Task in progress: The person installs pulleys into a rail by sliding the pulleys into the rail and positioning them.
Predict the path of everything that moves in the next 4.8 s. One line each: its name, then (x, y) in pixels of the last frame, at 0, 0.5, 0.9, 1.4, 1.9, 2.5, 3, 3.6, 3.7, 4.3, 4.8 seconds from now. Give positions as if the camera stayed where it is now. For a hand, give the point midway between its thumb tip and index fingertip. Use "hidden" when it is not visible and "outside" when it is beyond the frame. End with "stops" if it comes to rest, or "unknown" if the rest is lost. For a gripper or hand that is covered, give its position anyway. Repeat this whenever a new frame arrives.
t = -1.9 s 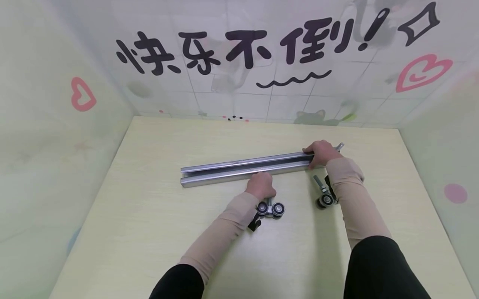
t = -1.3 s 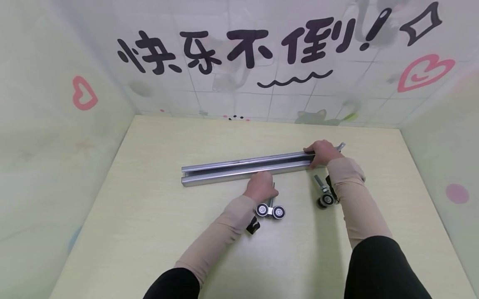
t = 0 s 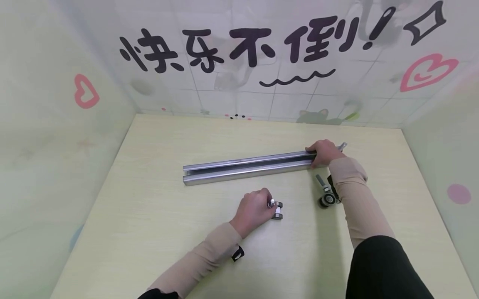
four-wheel metal pulley with bolt: (273, 208) (271, 209) (272, 209) (271, 209) (268, 209) (253, 208) (237, 207) (217, 202) (213, 202) (196, 200) (183, 200)
left hand: (265, 204) (266, 205) (267, 207) (266, 206) (261, 206) (247, 205) (232, 204) (211, 199) (207, 199) (191, 198) (178, 196)

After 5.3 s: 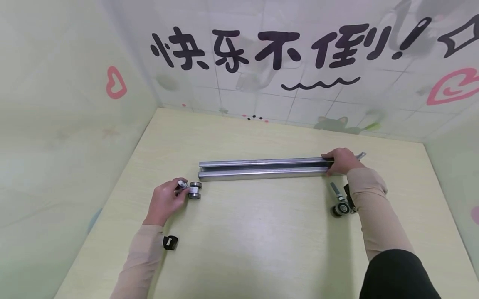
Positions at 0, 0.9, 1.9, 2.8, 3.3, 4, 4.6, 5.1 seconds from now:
four-wheel metal pulley with bolt: (187, 189) (180, 176) (186, 168) (191, 168) (194, 168) (199, 167) stops
left hand: (182, 186) (174, 172) (180, 164) (185, 164) (189, 164) stops

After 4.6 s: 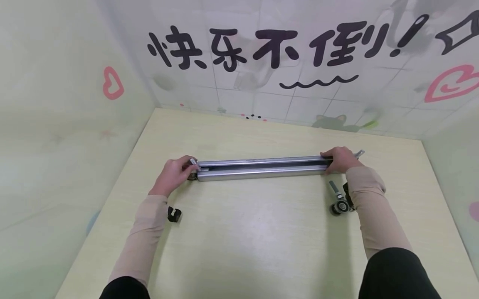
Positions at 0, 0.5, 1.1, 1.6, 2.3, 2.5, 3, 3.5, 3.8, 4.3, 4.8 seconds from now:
four-wheel metal pulley with bolt: (198, 168) (198, 167) (205, 166) (213, 166) stops
left hand: (192, 165) (192, 163) (199, 162) (206, 162) (204, 165) (202, 169) stops

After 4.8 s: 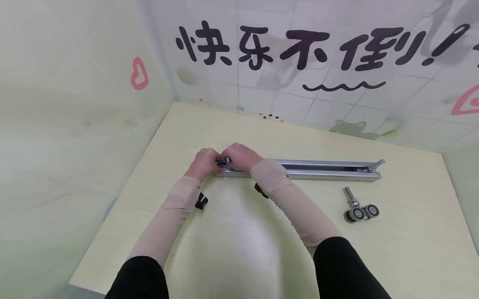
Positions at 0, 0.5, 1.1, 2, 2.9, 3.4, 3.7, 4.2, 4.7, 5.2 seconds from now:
four-wheel metal pulley with bolt: (228, 164) (229, 164) (233, 164) (241, 164) (255, 164) (263, 164) (263, 164) (270, 164) (279, 164) (288, 165)
right hand: (220, 163) (221, 163) (225, 163) (233, 164) (248, 164) (255, 164) (256, 165) (263, 164) (271, 164) (282, 164)

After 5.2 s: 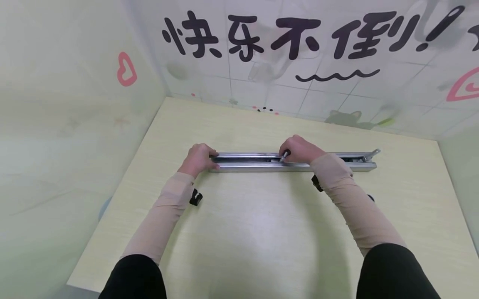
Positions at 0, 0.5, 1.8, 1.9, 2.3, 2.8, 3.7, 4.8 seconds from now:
four-wheel metal pulley with bolt: (282, 159) (294, 158) (304, 159) (305, 158) (308, 158) (312, 158) stops
right hand: (276, 158) (287, 158) (298, 158) (299, 158) (303, 158) (305, 158) (326, 158) (326, 159)

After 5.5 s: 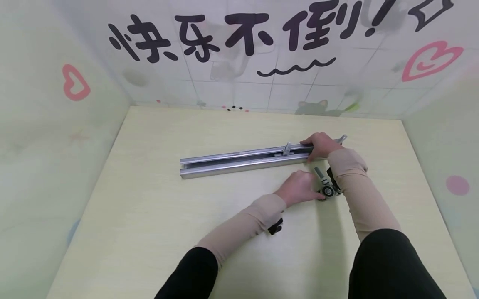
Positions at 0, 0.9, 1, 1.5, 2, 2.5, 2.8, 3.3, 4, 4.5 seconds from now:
four-wheel metal pulley with bolt: (329, 187) (328, 187) (327, 188) (307, 193) (293, 197) (292, 197) (293, 196) (292, 197) (289, 197) (286, 200)
left hand: (312, 192) (319, 195) (317, 195) (295, 197) (281, 201) (283, 197) (282, 187) (282, 186) (283, 188) (283, 191)

